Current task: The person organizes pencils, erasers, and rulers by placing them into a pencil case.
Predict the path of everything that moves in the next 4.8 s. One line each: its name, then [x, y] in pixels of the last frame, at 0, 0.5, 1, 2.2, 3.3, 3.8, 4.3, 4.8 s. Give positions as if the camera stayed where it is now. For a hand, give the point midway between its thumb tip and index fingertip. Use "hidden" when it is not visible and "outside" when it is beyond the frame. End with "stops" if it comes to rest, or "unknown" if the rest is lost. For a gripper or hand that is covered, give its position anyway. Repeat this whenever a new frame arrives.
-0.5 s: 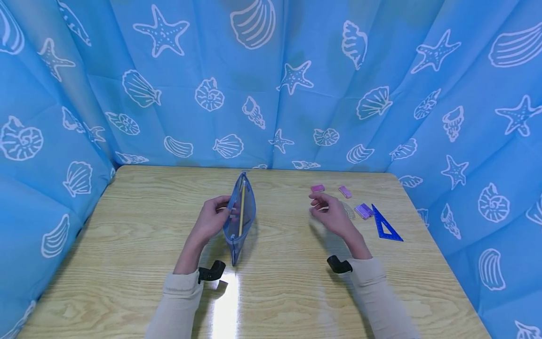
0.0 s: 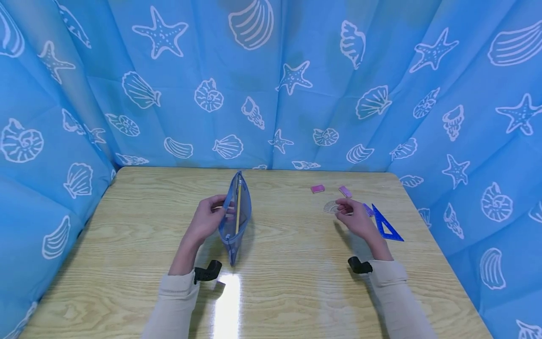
clear plastic protractor: [334, 207] [334, 207] [337, 208] [333, 209] [332, 210] [330, 210] [326, 210] [320, 208]

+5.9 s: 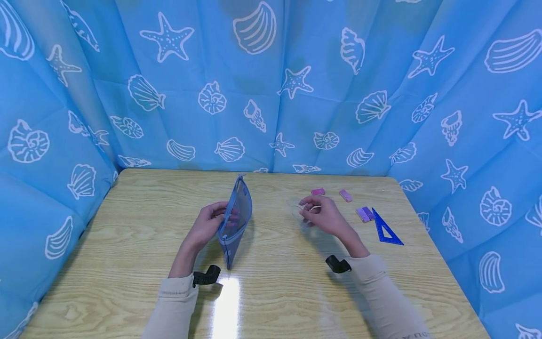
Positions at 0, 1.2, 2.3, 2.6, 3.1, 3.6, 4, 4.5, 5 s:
clear plastic protractor: [296, 206] [273, 203] [260, 200] [256, 200] [251, 202] [247, 204] [245, 208] hidden hidden
right hand: [303, 207] [279, 195] [268, 191] [265, 192] [261, 193] [258, 192] [257, 195] [275, 198] [297, 206]

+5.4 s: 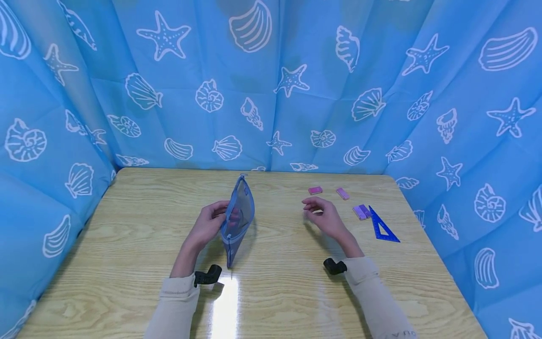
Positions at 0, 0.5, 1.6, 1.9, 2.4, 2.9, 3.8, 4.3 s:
dark pink eraser: [315, 190] [315, 190] [313, 192] [313, 191] [312, 190] [311, 187] [308, 188] [304, 189]
right hand: [307, 205] [315, 198] [316, 189] [315, 190] [315, 190] [315, 186] [311, 188] [308, 189]

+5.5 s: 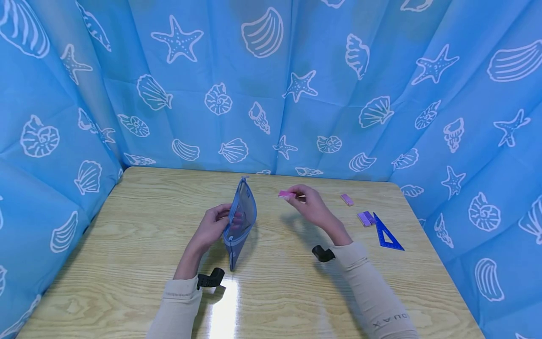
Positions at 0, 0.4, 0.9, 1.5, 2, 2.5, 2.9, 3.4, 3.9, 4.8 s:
dark pink eraser: [286, 194] [278, 196] [271, 196] [264, 195] [258, 195] [252, 195] [250, 194] hidden hidden hidden
right hand: [290, 194] [282, 195] [274, 196] [268, 196] [261, 195] [256, 196] [254, 195] [255, 191] [269, 193] [314, 207]

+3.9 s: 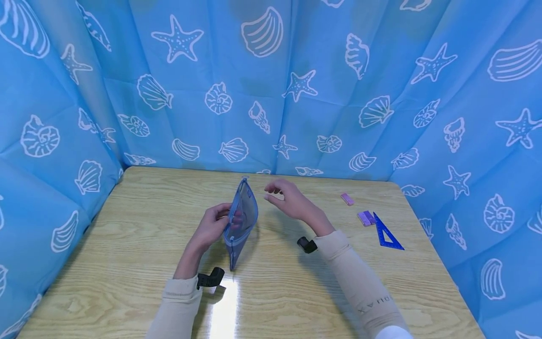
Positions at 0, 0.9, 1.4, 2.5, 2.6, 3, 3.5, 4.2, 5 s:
right hand: [269, 193] [315, 206] [336, 210] [352, 198] [353, 197] [350, 198] [349, 198] [349, 197] [341, 198]

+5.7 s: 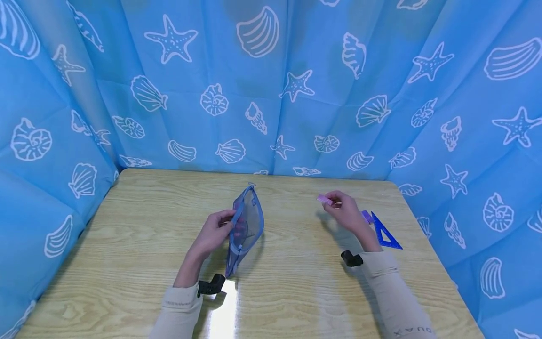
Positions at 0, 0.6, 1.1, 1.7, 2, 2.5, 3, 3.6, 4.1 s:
light pink eraser: [324, 200] [311, 204] [299, 207] [283, 209] [275, 211] [262, 216] [257, 218] [250, 226] [247, 230]
right hand: [325, 200] [313, 203] [301, 207] [286, 209] [278, 212] [268, 217] [262, 220] [257, 227] [252, 229]

